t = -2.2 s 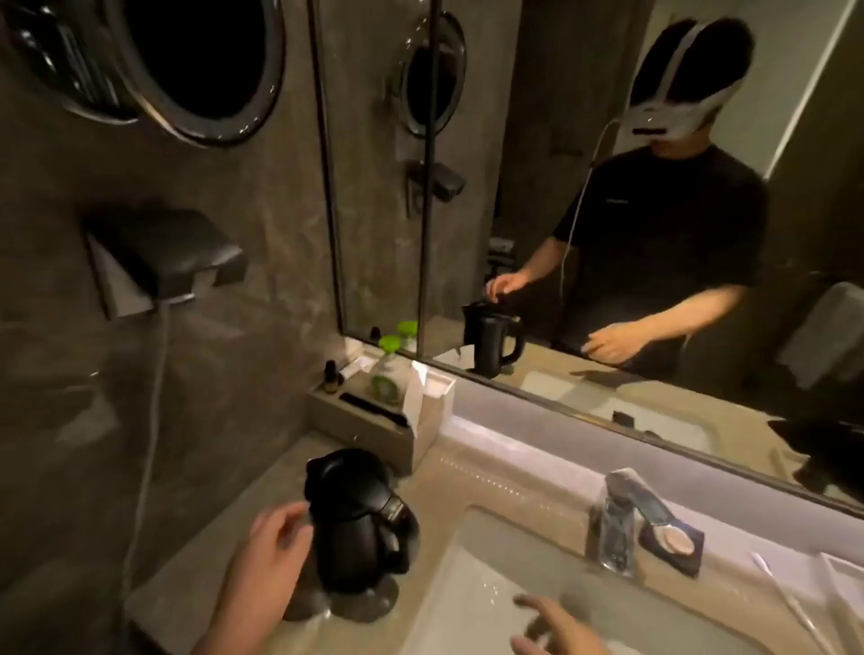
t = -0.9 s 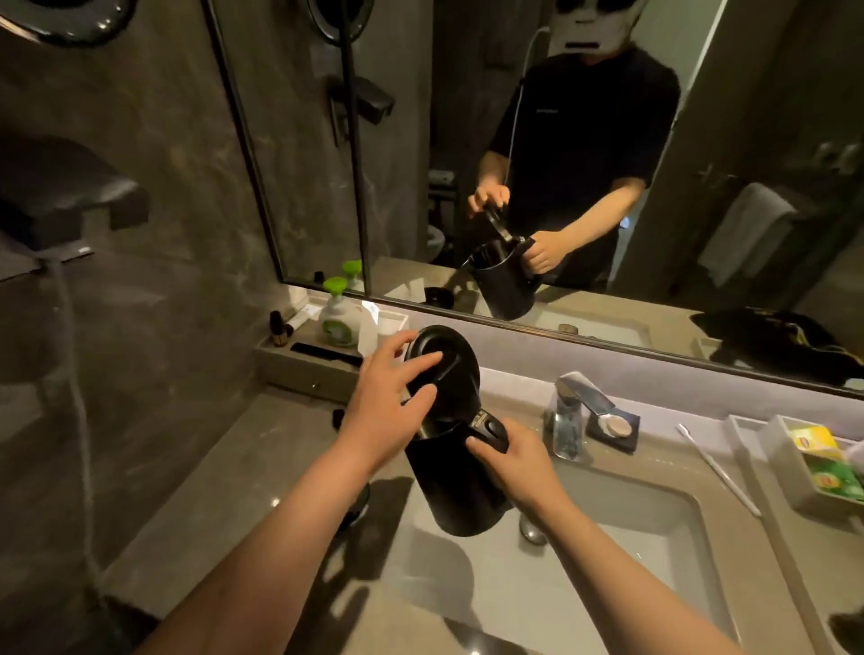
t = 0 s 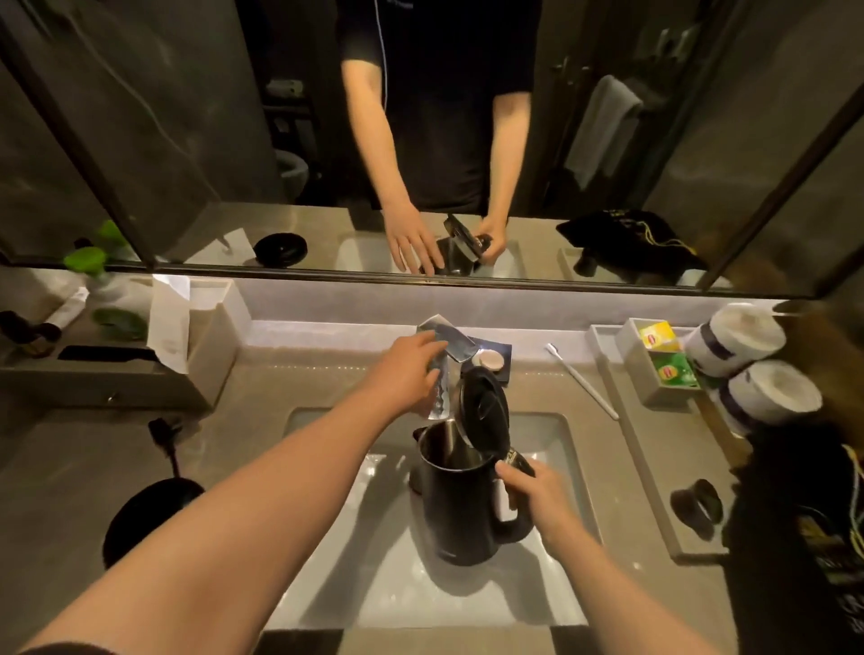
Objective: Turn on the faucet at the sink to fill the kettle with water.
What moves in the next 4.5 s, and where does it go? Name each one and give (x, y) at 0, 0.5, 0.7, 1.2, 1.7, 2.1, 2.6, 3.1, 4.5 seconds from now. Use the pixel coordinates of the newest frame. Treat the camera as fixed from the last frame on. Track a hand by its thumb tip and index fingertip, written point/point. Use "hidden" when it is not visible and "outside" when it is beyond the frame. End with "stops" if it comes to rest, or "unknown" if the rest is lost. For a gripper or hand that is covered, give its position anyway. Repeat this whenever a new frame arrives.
black electric kettle: (463, 486) (450, 461) stops
left hand: (437, 371)/(445, 342) (445, 358)/(461, 332) (456, 348)/(451, 343) (440, 353)/(451, 341) (427, 354)/(447, 331) (425, 357)/(446, 331) (421, 357)/(446, 332) (418, 358)/(446, 331) (429, 358)/(446, 331)
right hand: (494, 467)/(507, 486) (483, 447)/(497, 466) (486, 442)/(497, 461) (483, 440)/(492, 456) (483, 442)/(489, 455) (481, 445)/(487, 457) stops

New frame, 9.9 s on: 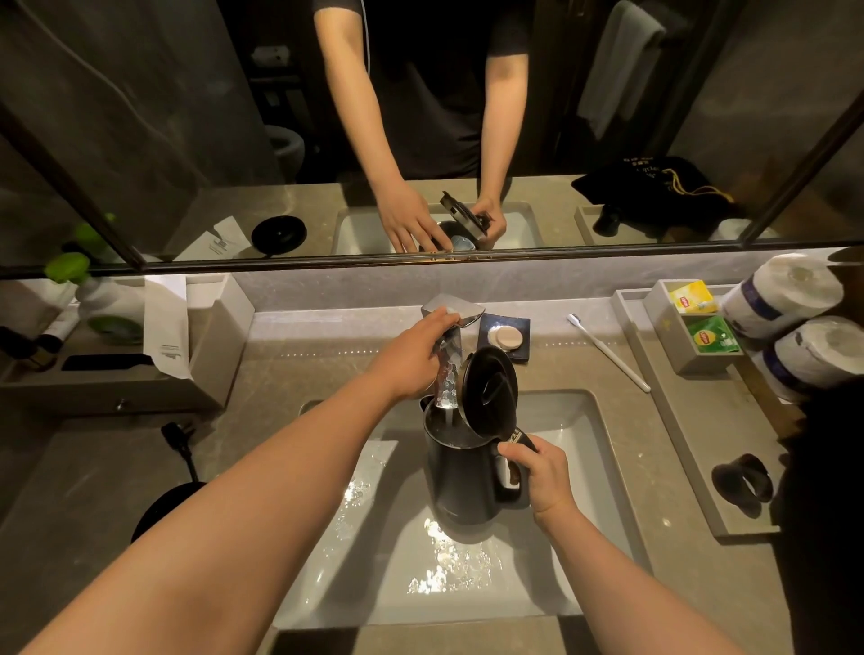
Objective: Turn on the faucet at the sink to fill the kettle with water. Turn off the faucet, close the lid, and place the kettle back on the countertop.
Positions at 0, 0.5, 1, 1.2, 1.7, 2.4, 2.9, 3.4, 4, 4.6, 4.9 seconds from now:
black electric kettle: (466, 458) (466, 454) (464, 454) (463, 454) (466, 453) (463, 454) (470, 458) (518, 492) (552, 489) (437, 492) (296, 490)
left hand: (435, 353)/(455, 312) (433, 355)/(456, 311) (433, 354)/(455, 312) (433, 354)/(456, 311) (431, 353)/(455, 311) (433, 349)/(463, 312) (443, 347)/(471, 325) (505, 389)/(518, 371) (491, 407)/(505, 378) (357, 425)/(384, 416) (192, 454)/(229, 425)
right hand: (499, 446)/(504, 459) (501, 444)/(506, 458) (498, 445)/(503, 460) (498, 444)/(507, 461) (500, 442)/(508, 458) (499, 445)/(506, 453) (506, 450)/(518, 460) (556, 483)/(569, 497) (631, 489)/(640, 506) (513, 473)/(527, 493) (361, 463)/(373, 456)

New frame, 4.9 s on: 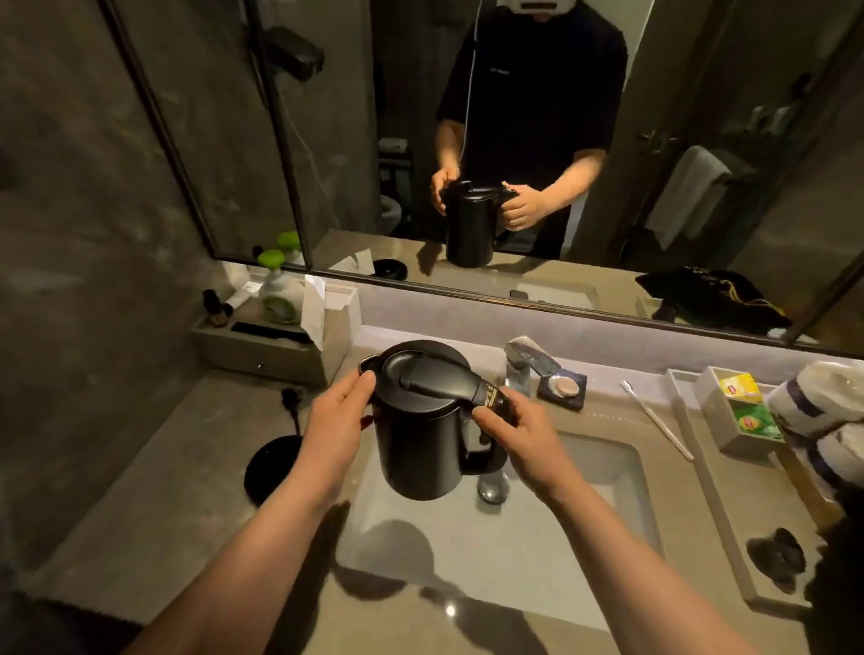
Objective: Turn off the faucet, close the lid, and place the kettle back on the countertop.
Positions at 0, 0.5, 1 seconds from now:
black electric kettle: (423, 419) (265, 429) (252, 427)
left hand: (369, 373)/(390, 364) (215, 402)/(227, 388) (208, 402)/(211, 381)
right hand: (470, 410)/(474, 413) (314, 409)/(316, 409) (302, 412)/(298, 407)

